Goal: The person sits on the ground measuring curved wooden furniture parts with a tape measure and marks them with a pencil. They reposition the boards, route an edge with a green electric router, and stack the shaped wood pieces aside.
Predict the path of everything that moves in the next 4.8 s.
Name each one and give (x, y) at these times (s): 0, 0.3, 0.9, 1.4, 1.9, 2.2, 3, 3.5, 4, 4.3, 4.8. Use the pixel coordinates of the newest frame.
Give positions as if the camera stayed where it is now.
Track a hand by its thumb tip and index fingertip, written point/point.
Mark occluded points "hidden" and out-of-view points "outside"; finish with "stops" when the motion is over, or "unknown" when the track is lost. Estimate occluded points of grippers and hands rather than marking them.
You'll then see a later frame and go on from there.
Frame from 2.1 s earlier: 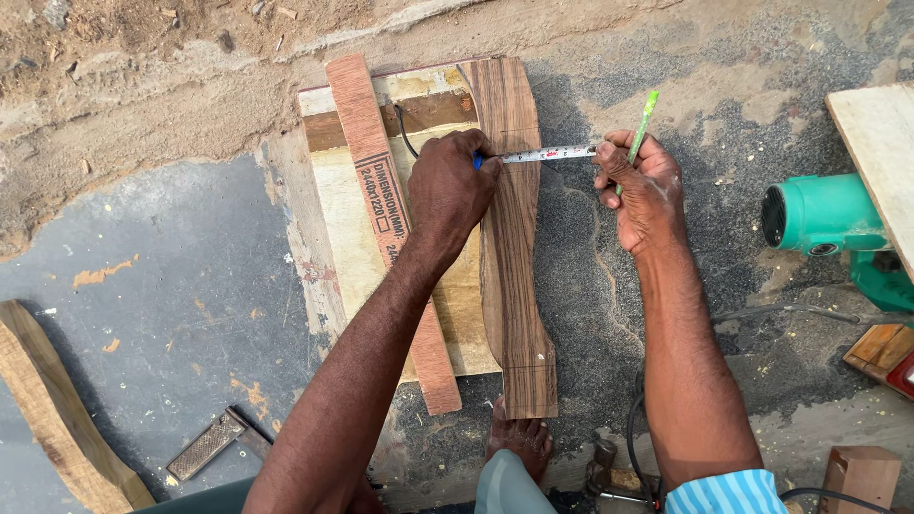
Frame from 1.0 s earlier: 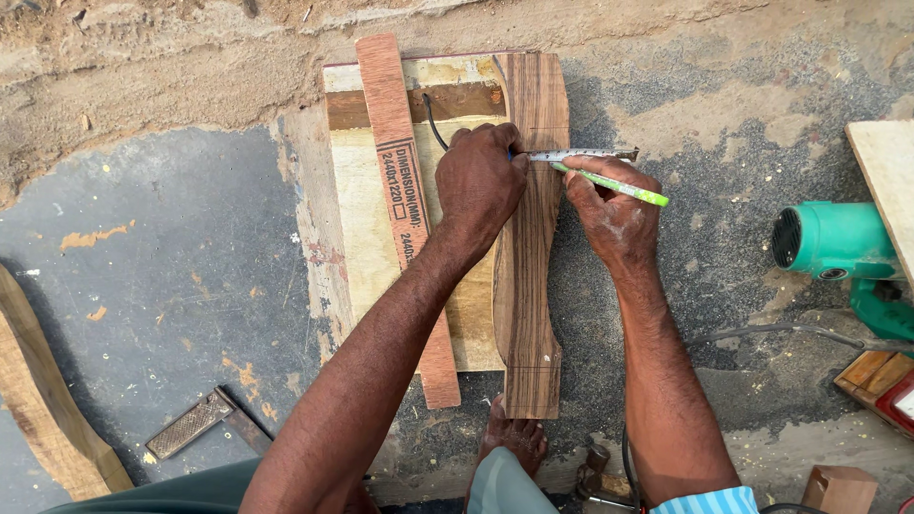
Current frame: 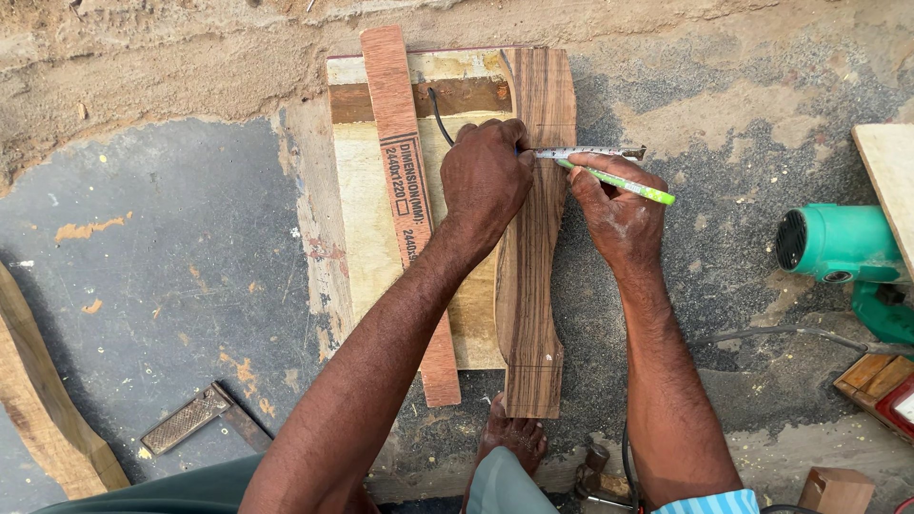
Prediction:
blue tape measure: (520, 151) (524, 153) (543, 160) (529, 156) (515, 152) (512, 152) (525, 158) (540, 160) (546, 159) (550, 158) (541, 173)
green pencil: (615, 181) (617, 182) (666, 197) (649, 245) (635, 238) (628, 227) (609, 185) (621, 188) (627, 185) (631, 183) (705, 239)
left hand: (530, 156)/(518, 150) (534, 155)/(522, 153) (552, 161)/(541, 159) (541, 164)/(533, 160) (528, 158)/(520, 154) (524, 158)/(517, 156) (532, 164)/(524, 162) (543, 165)/(538, 162) (553, 163)/(545, 160) (558, 162)/(549, 160) (557, 176)/(551, 175)
right hand: (573, 174)/(573, 160) (578, 175)/(576, 162) (624, 183)/(624, 168) (614, 236)/(612, 223) (601, 228)/(602, 215) (593, 218)/(592, 204) (574, 179)/(575, 166) (583, 182)/(585, 169) (590, 179)/(593, 167) (594, 179)/(595, 168) (669, 223)/(668, 212)

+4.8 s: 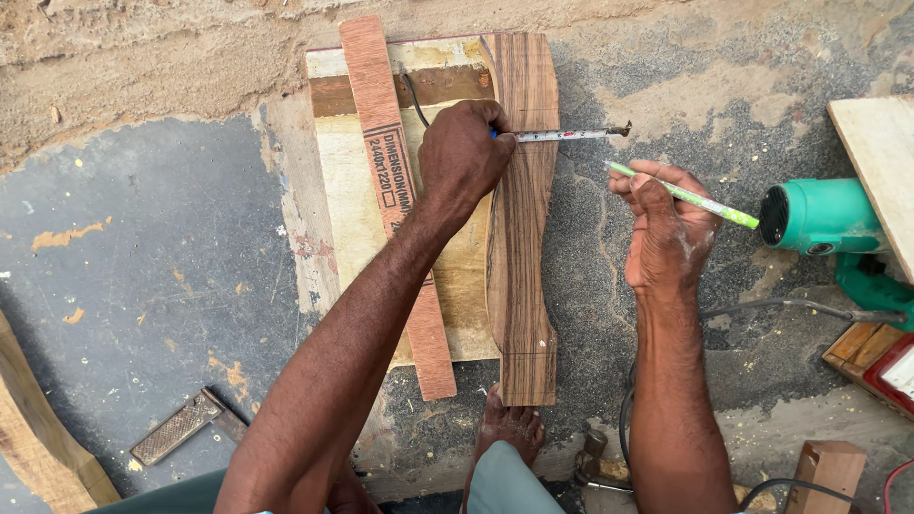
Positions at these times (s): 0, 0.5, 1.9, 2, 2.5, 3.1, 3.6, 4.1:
blue tape measure: (494, 134) (499, 139) (504, 140) (506, 140) (508, 140) (509, 140) (509, 138) (421, 139)
green pencil: (683, 194) (677, 213) (620, 180) (612, 173) (604, 170) (604, 168) (601, 165) (631, 282)
left hand: (512, 137)/(505, 136) (520, 145)/(511, 147) (522, 146)/(515, 147) (522, 146)/(515, 147) (522, 144)/(514, 149) (521, 143)/(513, 147) (515, 141)/(507, 147) (448, 143)/(433, 124)
right hand: (640, 178)/(639, 167) (636, 200)/(636, 187) (573, 178)/(576, 162) (566, 168)/(568, 155) (564, 164)/(564, 150) (564, 163)/(563, 152) (563, 165)/(560, 150) (604, 288)/(617, 318)

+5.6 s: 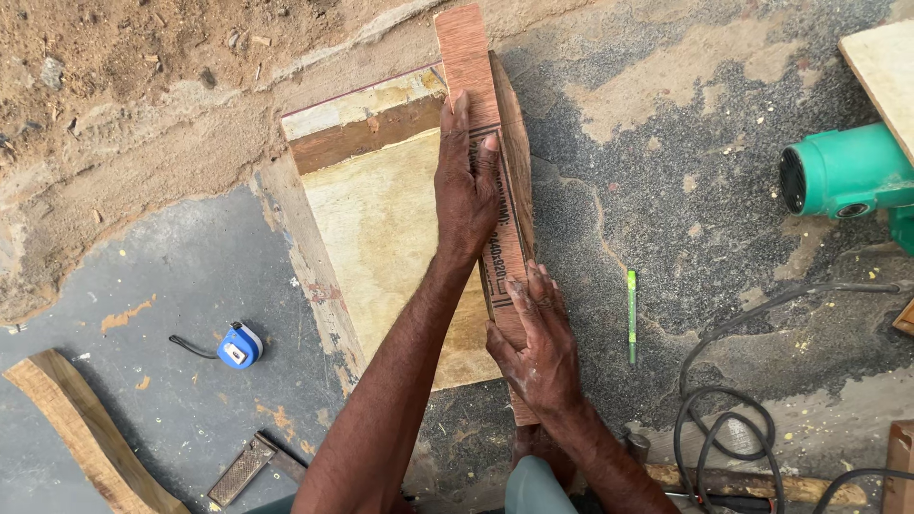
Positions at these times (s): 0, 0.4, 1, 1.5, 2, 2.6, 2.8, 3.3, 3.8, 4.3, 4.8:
reddish printed plywood strip: (496, 221) (499, 226) (497, 233) (486, 232) (490, 230) (489, 233) (486, 237) (488, 238) (485, 237) stops
green power saw with wooden base plate: (868, 170) (868, 170) (868, 170) (868, 170) (901, 170) (756, 164) (646, 205) (606, 217) (605, 178) (652, 215) (605, 212)
left hand: (495, 135)/(464, 91) (494, 140)/(464, 95) (498, 141)/(465, 89) (483, 237)/(460, 84) (490, 231)/(462, 75) (487, 240)/(461, 78) (484, 240)/(461, 83) (487, 235)/(461, 81) (488, 241)/(460, 80) (487, 238)/(462, 72) (487, 237)/(462, 71)
right hand: (487, 329)/(510, 282) (488, 332)/(509, 286) (487, 333)/(509, 289) (479, 339)/(500, 294) outside (775, 201)/(832, 121) (646, 249)/(703, 172) (600, 264)/(646, 195) (599, 222)/(651, 156) (656, 275)/(716, 200) (608, 257)/(655, 186)

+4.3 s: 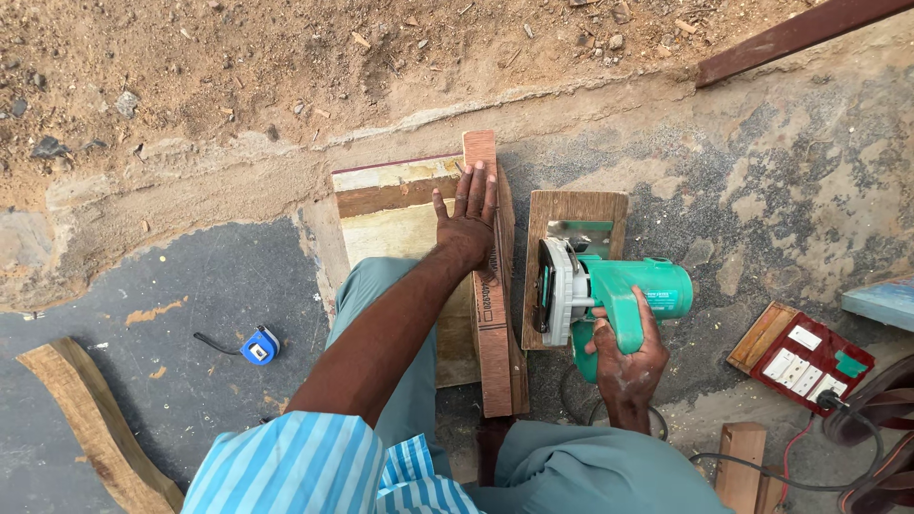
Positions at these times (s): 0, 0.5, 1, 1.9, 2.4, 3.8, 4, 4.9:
green power saw with wooden base plate: (600, 288) (573, 281) (573, 254) (589, 147) (698, 236) (572, 272) (572, 259) (695, 207)
right hand: (600, 322)/(632, 285) (574, 308)/(601, 271) (571, 277)/(599, 240) (585, 160)/(619, 124) (704, 250)/(744, 220) (572, 303)/(597, 265) (571, 284)/(598, 246) (738, 218)/(745, 197)

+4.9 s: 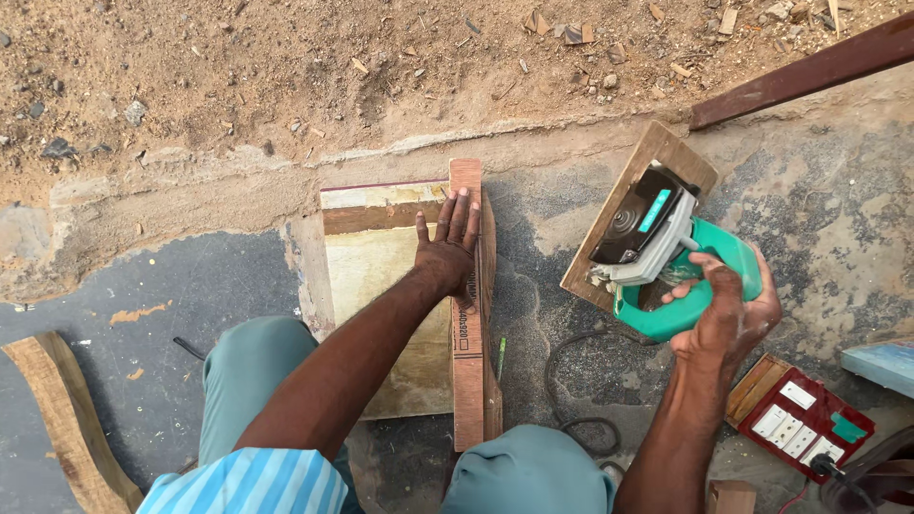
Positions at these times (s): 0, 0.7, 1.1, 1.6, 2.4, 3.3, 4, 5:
reddish printed plywood strip: (467, 306) (379, 341) (325, 363) stops
dark curved wooden piece: (488, 311) (472, 298) (463, 290) (458, 314) (441, 381) (399, 386) (396, 374) (389, 394)
green power saw with wooden base plate: (671, 250) hidden hidden (681, 382) stops
left hand: (472, 313)/(476, 205) (373, 312)/(323, 246) (354, 306)/(328, 253) (391, 298)/(407, 273) (374, 328)/(457, 311) (311, 278)/(380, 295) (364, 292)/(391, 290) (406, 326)/(371, 275)
right hand: (717, 265)/(728, 243) (375, 216)/(379, 202) (390, 359)/(441, 300) (469, 429)/(503, 392) (402, 412)/(433, 338) (386, 396)/(412, 337) (395, 392)/(420, 341) (395, 392)/(410, 347)

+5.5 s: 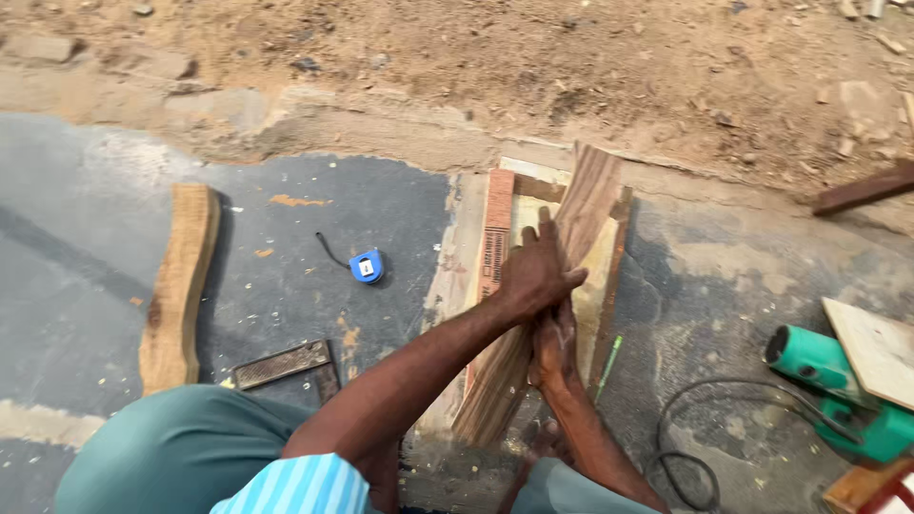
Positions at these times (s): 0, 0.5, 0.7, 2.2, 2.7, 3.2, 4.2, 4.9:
dark curved wooden piece: (540, 297) (122, 292) (64, 341) (114, 274) stops
curved wooden piece with swirling grain: hidden hidden hidden outside outside outside (450, 172) (579, 239)
left hand: (586, 273)/(536, 211) (161, 252)/(101, 217) (111, 317)/(59, 290) outside outside outside (417, 145)/(417, 152) (586, 208)/(576, 204)
right hand: (542, 289)/(551, 266) (505, 336)/(503, 320) (533, 339)/(534, 326) unknown

